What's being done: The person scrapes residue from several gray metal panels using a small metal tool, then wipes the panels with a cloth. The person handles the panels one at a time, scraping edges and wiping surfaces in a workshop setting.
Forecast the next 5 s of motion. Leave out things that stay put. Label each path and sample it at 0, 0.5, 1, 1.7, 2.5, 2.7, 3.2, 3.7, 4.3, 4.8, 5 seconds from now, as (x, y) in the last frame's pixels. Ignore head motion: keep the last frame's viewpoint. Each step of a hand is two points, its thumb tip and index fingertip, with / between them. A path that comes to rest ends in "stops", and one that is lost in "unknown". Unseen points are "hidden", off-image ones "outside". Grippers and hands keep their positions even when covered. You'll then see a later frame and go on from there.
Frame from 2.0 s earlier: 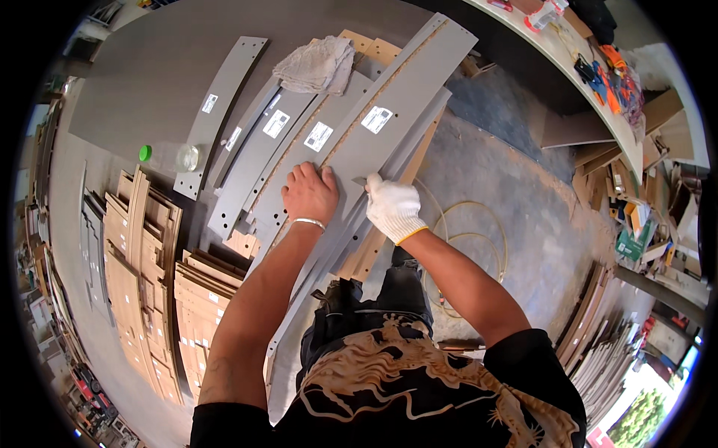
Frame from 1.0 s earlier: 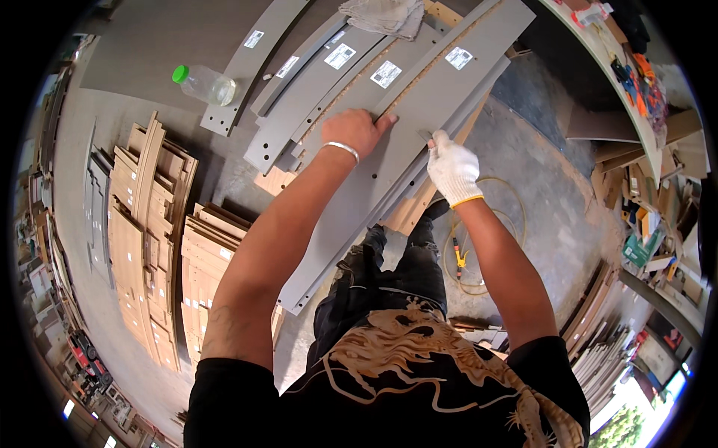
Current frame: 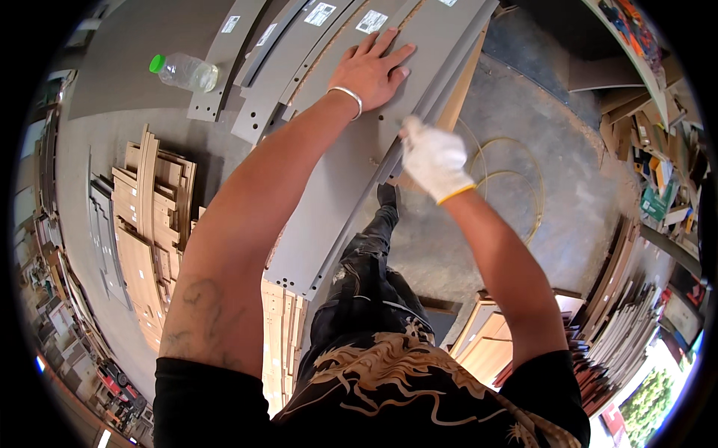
long gray grooved panel: (365, 121) (356, 132) (353, 147) (344, 150) (369, 127) (373, 127) (363, 145) (366, 134) (362, 142) (352, 152) (351, 154)
small metal scraper: (401, 134) (361, 178) (320, 248) (332, 311) (419, 251) (431, 224) (427, 122) (443, 92) (351, 218) (329, 261) (330, 255)
left hand: (403, 69)/(409, 45) (418, 84)/(408, 41) (423, 81)/(415, 40) (422, 78)/(413, 35) (334, 274)/(332, 238) (336, 272)/(341, 241) (339, 300)/(337, 270) (334, 306)/(317, 281) (344, 315)/(333, 292) (278, 272)/(259, 262) (291, 233)/(281, 222)
right hand: (407, 136)/(409, 134) (374, 190)/(378, 186) (337, 262)/(338, 257) (340, 309)/(345, 309) (415, 262)/(421, 245) (426, 221)/(425, 227) (435, 135)/(437, 134) (448, 96)/(444, 102) (356, 228)/(363, 220) (334, 266)/(340, 258) (332, 265)/(339, 258)

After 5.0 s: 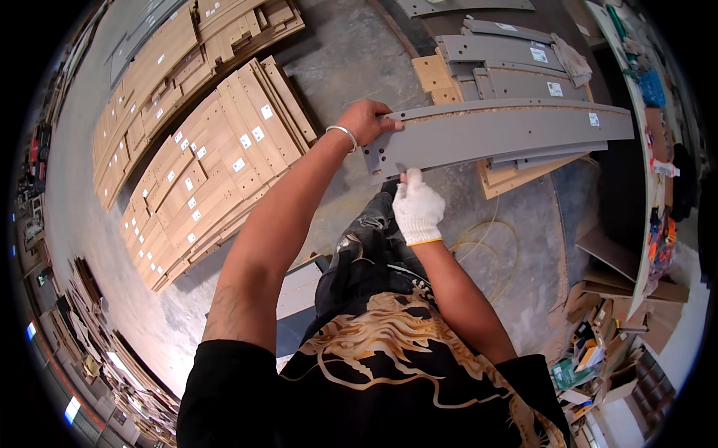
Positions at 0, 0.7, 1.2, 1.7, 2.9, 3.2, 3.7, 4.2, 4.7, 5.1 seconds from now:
long gray grooved panel: (494, 129) (496, 131) (497, 128) (501, 128) (502, 118) (523, 107) (511, 86) (502, 81) (509, 85) (505, 90)
small metal scraper: (402, 171) (407, 170) (414, 200) (419, 208) (512, 209) (539, 208) (574, 211) (564, 202) (570, 178) (572, 144)
left hand: (400, 127)/(389, 115) (403, 126)/(388, 118) (382, 155)/(356, 123) (388, 173)/(384, 137) (352, 100)/(344, 94) (469, 84)/(439, 84) (431, 68)/(402, 77) (430, 55)/(403, 56) (437, 65)/(415, 69) (422, 66)/(413, 49)
right hand: (395, 179)/(405, 180) (405, 178)/(414, 179) (415, 205)/(414, 206) (418, 211)/(418, 212) (507, 219)/(503, 215) (535, 216)/(531, 216) (571, 218)/(567, 217) (563, 209)/(559, 211) (567, 188)/(563, 190) (571, 155)/(567, 147)

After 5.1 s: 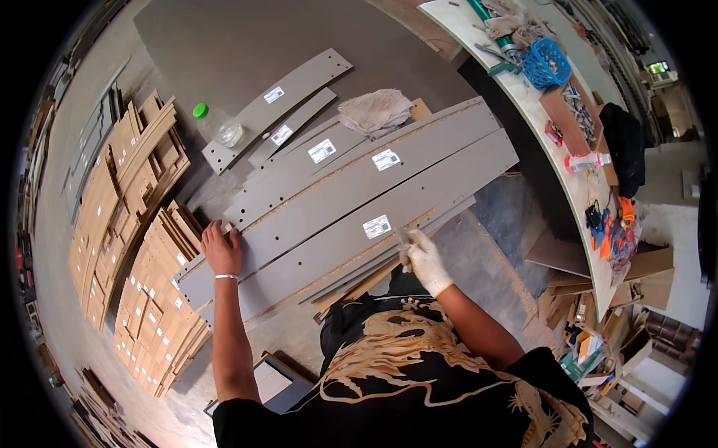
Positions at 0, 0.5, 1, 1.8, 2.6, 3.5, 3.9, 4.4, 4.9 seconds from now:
small metal scraper: (402, 236) (424, 90) (371, 71) stops
gray-beige cloth: (375, 112) (375, 112) (371, 117) (415, 114) (337, 211) (420, 267) (422, 223) (372, 179) (382, 139)
left hand: (232, 231)/(220, 220) (355, 219)/(336, 198) (380, 238)/(361, 217) (315, 230)/(296, 208) (345, 214)/(340, 222) (384, 252)/(374, 243) (456, 264)/(454, 230) (371, 212)/(366, 188) (240, 127)/(227, 123)
right hand: (407, 246)/(401, 238) (426, 95)/(423, 101) (368, 104)/(366, 82) (475, 110)/(431, 90) (361, 223)/(346, 211) (455, 287)/(439, 242) (429, 221)/(408, 221) (391, 177)/(372, 179) (411, 134)/(394, 136)

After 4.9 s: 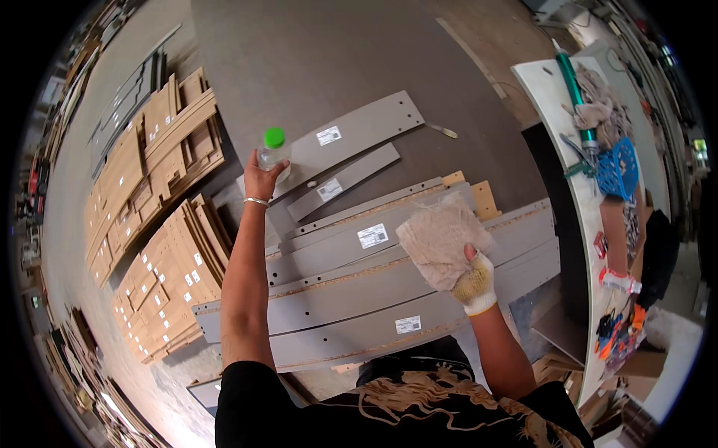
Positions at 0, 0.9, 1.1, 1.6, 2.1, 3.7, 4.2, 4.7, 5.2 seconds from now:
gray-beige cloth: (442, 240) (495, 283) (517, 284) (504, 308) (449, 304) (535, 245) (538, 258) (528, 250) (499, 206)
clear plastic bottle with green cap: (274, 158) (489, 278) (503, 310) (511, 323) (384, 270) (314, 155) stops
left hand: (286, 162)/(272, 153) (465, 268)/(472, 263) (477, 299)/(486, 294) (488, 304)/(497, 299) (367, 264)/(372, 248) (374, 283)/(358, 259) (380, 289)/(368, 265) stops
right hand: (473, 244)/(453, 230) (531, 281)/(496, 258) (549, 283)/(514, 260) (547, 300)/(510, 280) (497, 301)/(464, 283) (513, 256)/(512, 250) (528, 252)/(538, 243) (519, 250)/(528, 235) (490, 209)/(491, 200)

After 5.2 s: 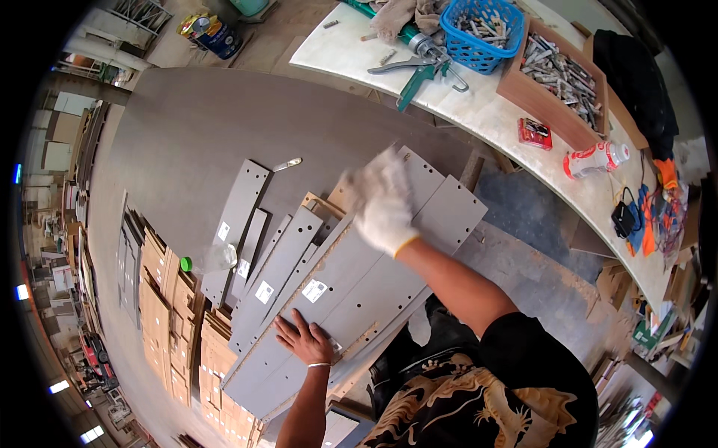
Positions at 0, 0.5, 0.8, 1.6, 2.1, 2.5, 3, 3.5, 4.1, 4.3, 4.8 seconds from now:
gray-beige cloth: (377, 186) (406, 159) (456, 206) (409, 280) (418, 272) (351, 298) (272, 315) (260, 330) (258, 401) (258, 395) (253, 390)
left hand: (310, 327)/(291, 313) (310, 322)/(288, 309) (308, 324)/(286, 310) (306, 323)/(286, 308) (310, 322)/(291, 307) (293, 346)/(272, 337) (307, 343)/(293, 331) (321, 336)/(317, 325) (311, 331)/(308, 314) (312, 324)/(298, 308) (327, 298)/(306, 288)
right hand: (364, 198)/(368, 186) (388, 167)/(395, 150) (432, 226)/(438, 200) (395, 304)/(390, 281) (397, 290)/(402, 260) (355, 312)/(350, 285) (281, 332)/(268, 313) (278, 342)/(258, 332) (261, 404)/(256, 400) (270, 400)/(261, 397) (266, 402)/(256, 398)

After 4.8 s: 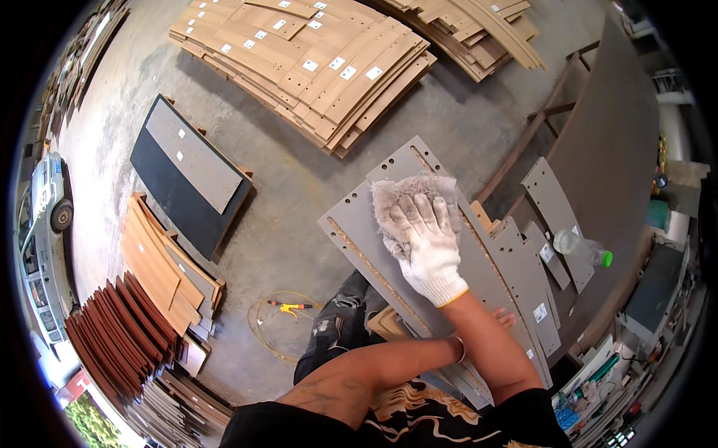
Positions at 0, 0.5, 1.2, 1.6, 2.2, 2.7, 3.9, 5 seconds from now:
gray-beige cloth: (415, 211) (430, 149) (413, 154) (411, 162) (360, 202) (364, 195) (402, 183) (400, 172)
right hand: (386, 229)/(387, 199) (375, 197)/(386, 168) (394, 181)/(403, 151) (401, 177)/(408, 144) (353, 228)/(351, 198) (349, 231)/(342, 196) (384, 222)/(391, 189) (386, 211)/(389, 176)

